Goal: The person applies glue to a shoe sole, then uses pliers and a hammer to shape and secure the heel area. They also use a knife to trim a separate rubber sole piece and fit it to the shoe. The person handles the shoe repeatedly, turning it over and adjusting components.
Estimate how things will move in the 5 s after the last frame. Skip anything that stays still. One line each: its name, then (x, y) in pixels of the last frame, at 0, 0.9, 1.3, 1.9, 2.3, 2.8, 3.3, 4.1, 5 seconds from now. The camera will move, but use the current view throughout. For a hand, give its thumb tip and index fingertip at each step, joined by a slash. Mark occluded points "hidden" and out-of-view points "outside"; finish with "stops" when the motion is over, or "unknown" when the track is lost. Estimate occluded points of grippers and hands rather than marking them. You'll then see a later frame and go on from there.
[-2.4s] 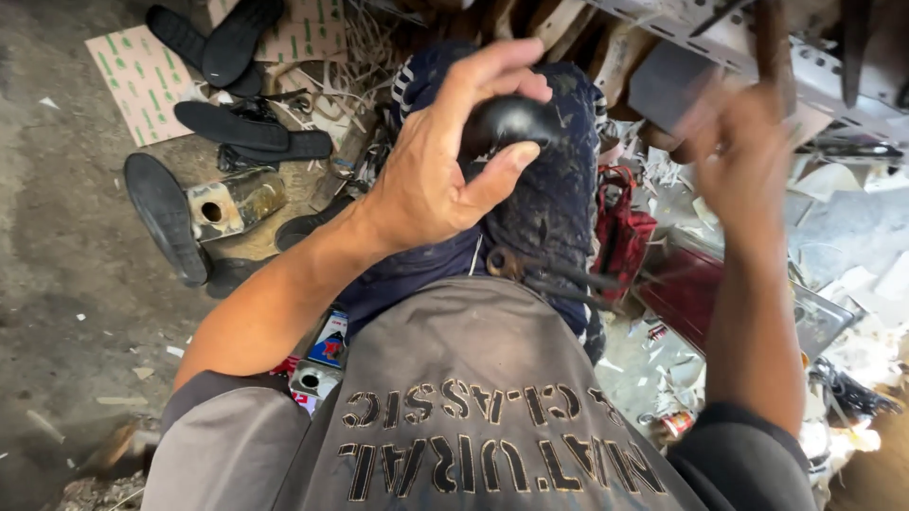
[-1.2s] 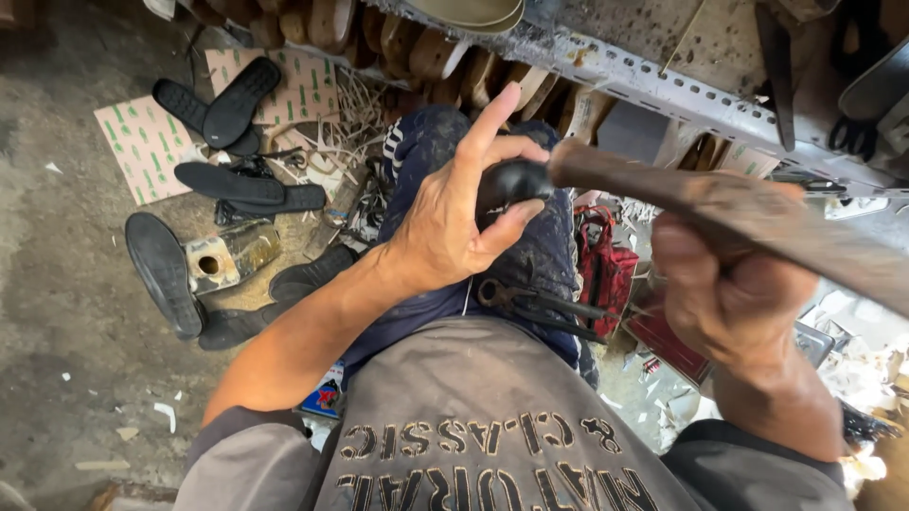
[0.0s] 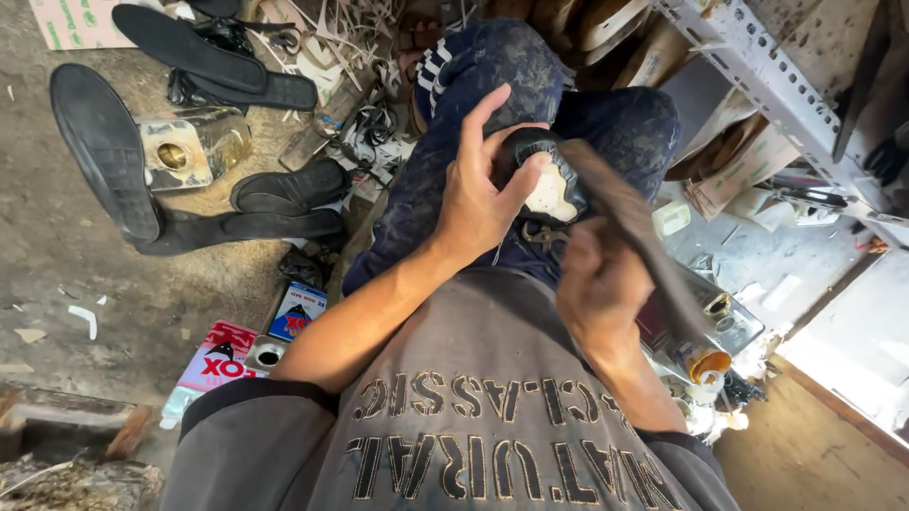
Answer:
black shoe on wooden last: (540, 173) (540, 167) (546, 166) (540, 151) (615, 218) (681, 233) (721, 217) (720, 203) (721, 211)
wooden-handled cobbler's hammer: (625, 227) (592, 193) (696, 181) (606, 191) (856, 36) (826, 89) stops
metal pincers with black handles: (548, 241) (548, 241) (548, 241) hidden hidden hidden (626, 298) (709, 248) (667, 284)
left hand: (541, 160)/(507, 92) (547, 150)/(513, 74) (556, 164)/(553, 102) (539, 160)/(535, 100) (602, 253)/(676, 211) (679, 272)/(720, 166) (717, 241)/(739, 183) (715, 228)/(747, 178) (699, 249)/(753, 188)
right hand: (593, 235)/(590, 210) (561, 204)/(578, 192) (653, 195)/(656, 208) (578, 188)/(586, 152) (822, 66)/(854, 38) (538, 267)/(571, 254) (608, 320)/(571, 298) (715, 284)/(690, 252) (661, 318)/(636, 273)

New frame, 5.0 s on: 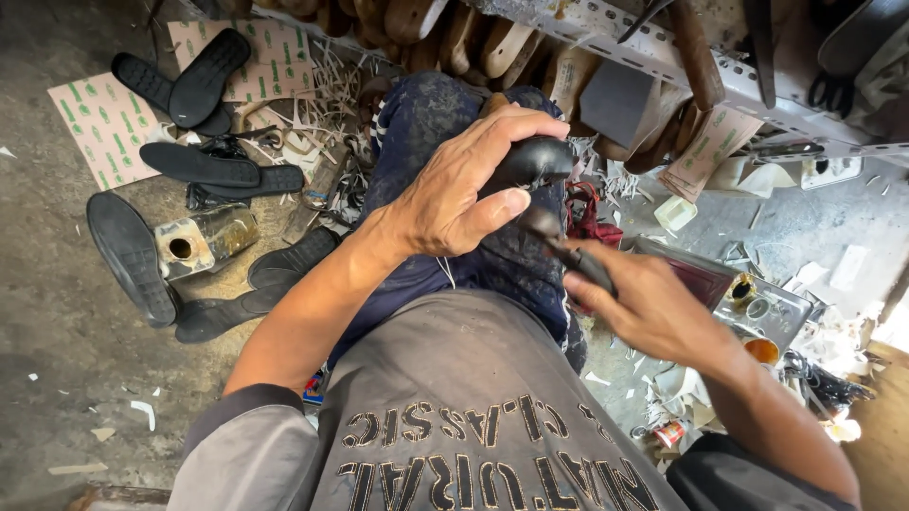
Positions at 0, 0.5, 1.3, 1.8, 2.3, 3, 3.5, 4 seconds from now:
black shoe on wooden last: (531, 158) (519, 158) (513, 154) (521, 163) (511, 143) (528, 155) (518, 140) (555, 155)
metal pincers with black handles: (565, 250) (595, 219) (571, 249) (588, 218) (580, 206) (610, 224) (613, 232) (631, 232)
left hand: (522, 196)/(556, 131) (515, 182)/(548, 131) (514, 190)/(539, 124) (525, 200)/(547, 137) (527, 178)/(537, 113) (525, 180)/(559, 127) (511, 159)/(546, 108) (554, 180)/(586, 124)
right hand: (572, 285)/(555, 251) (624, 267)/(611, 231) (573, 284)/(566, 272) (634, 261)/(593, 212) (597, 237)/(605, 229) (655, 271)/(655, 216) (658, 289)/(629, 261) (692, 271)/(664, 199)

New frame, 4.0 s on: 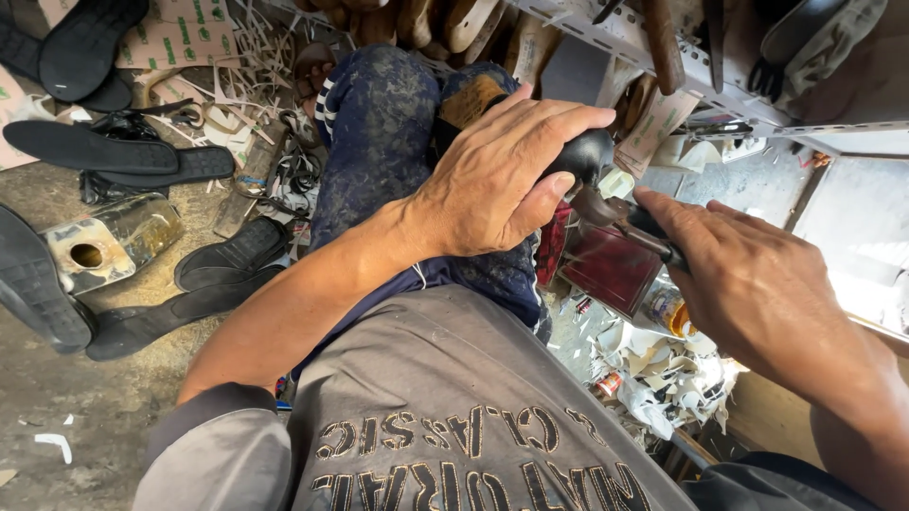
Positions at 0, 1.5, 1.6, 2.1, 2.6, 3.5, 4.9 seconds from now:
black shoe on wooden last: (568, 150) (565, 152) (572, 155) (563, 150) (561, 180) (547, 181) (533, 165)
metal pincers with black handles: (628, 223) (633, 227) (637, 225) (632, 218) (611, 252) (617, 241) (596, 224)
left hand: (566, 177)/(603, 118) (555, 181)/(596, 121) (565, 182)/(606, 123) (559, 173)/(596, 118) (555, 201)/(589, 148) (551, 206)/(577, 155) (539, 184)/(564, 136)
right hand: (678, 256)/(651, 187) (668, 249)/(641, 191) (692, 250)/(657, 192) (688, 238)/(675, 200) (659, 282)/(658, 251) (668, 269)/(642, 222) (613, 247)/(617, 214)

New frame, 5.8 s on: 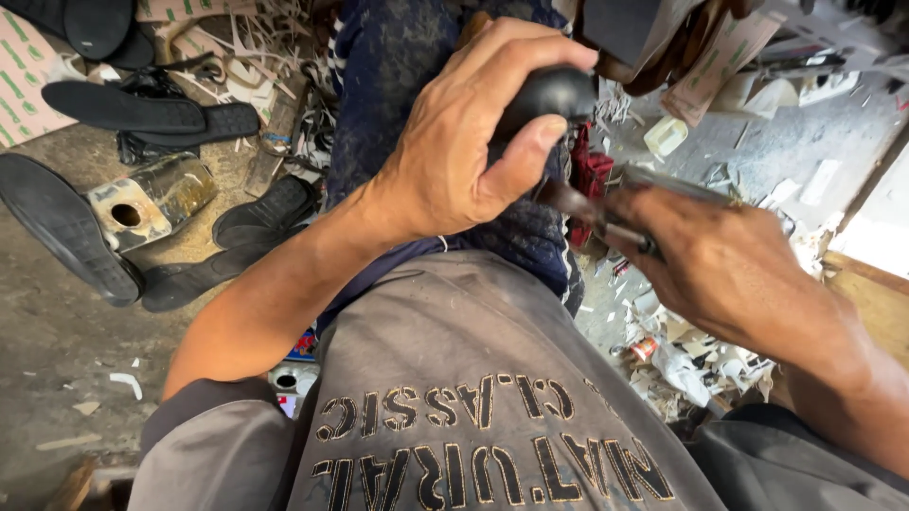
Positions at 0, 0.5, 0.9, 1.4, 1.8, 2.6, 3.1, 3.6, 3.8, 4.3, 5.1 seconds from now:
black shoe on wooden last: (547, 99) (545, 105) (545, 112) (541, 129) (531, 154) (560, 131) (549, 139) (542, 131) (546, 124) (546, 117) (539, 130)
metal pincers with black handles: (596, 219) (615, 181) (626, 175) (613, 204) (587, 224) (634, 205) (612, 217) (605, 209) (539, 256) (616, 198) (600, 205)
left hand: (553, 122)/(585, 59) (544, 129)/(580, 66) (544, 140)/(579, 81) (545, 163)/(585, 99) (554, 200)/(586, 131) (570, 161)/(601, 103) (563, 169)/(596, 113) (550, 168)/(587, 108) (553, 155)/(588, 96) (552, 145)/(584, 87) (550, 161)/(582, 103)
right hand: (623, 242)/(624, 221) (621, 223)/(616, 223) (655, 217)/(638, 199) (616, 230)/(626, 243) (586, 246)/(568, 233) (657, 227)/(650, 188) (641, 227)/(648, 230) (607, 236)/(601, 234) (548, 279)/(548, 262) (600, 240)/(601, 231) (607, 238)/(615, 237)

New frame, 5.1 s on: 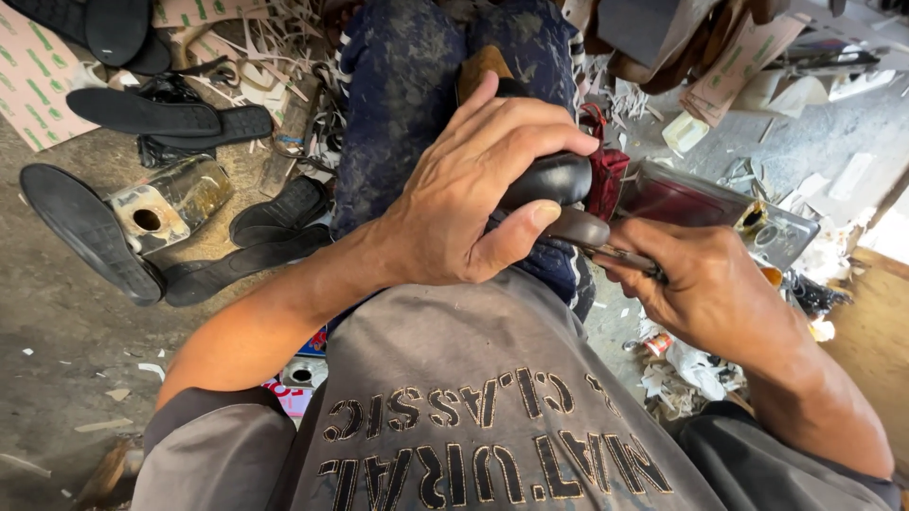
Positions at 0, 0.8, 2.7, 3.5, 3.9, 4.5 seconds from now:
black shoe on wooden last: (540, 173) (545, 161) (565, 130) (557, 134) (545, 129) (501, 110)
wooden-handled cobbler's hammer: (764, 9) outside (809, 208) (801, 172) (585, 243) (576, 238)
metal pincers with black handles: (602, 246) (546, 269) stops
left hand: (550, 207)/(585, 145) (583, 187)/(587, 84) (624, 165)/(607, 35) (596, 167)/(580, 46) (578, 142)/(541, 8) (518, 85)/outside
right hand: (612, 268)/(621, 265) outside (790, 193)/(796, 205) (752, 184)/(722, 224) (579, 232)/(584, 256) (662, 152)/(673, 174)

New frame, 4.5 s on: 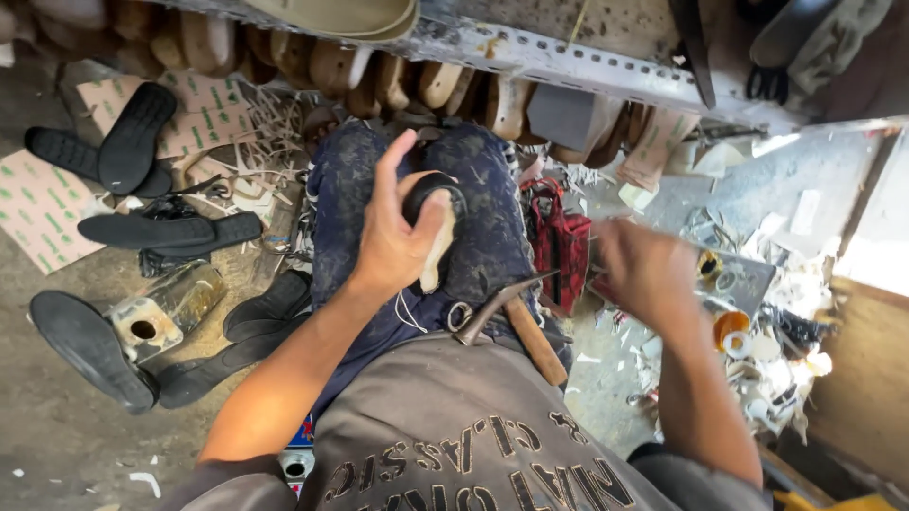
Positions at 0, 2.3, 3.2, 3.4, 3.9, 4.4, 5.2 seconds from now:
black shoe on wooden last: (433, 221) (454, 200) (451, 208) (450, 208) (446, 207) (442, 206) (441, 216)
wooden-handled cobbler's hammer: (523, 321) (523, 321) (523, 321) (523, 321) (523, 321) (523, 321) (600, 247)
left hand: (444, 201)/(412, 132) (472, 205)/(437, 141) (477, 220)/(439, 151) (476, 219)/(437, 149) (472, 216)/(431, 148) (467, 212)/(430, 146) (459, 216)/(423, 154)
right hand: (586, 231)/(603, 246) (561, 151)/(555, 157) (479, 207)/(475, 202) (476, 207)/(473, 200) (477, 208)/(467, 197) (473, 213)/(468, 206) (581, 266)/(562, 260)

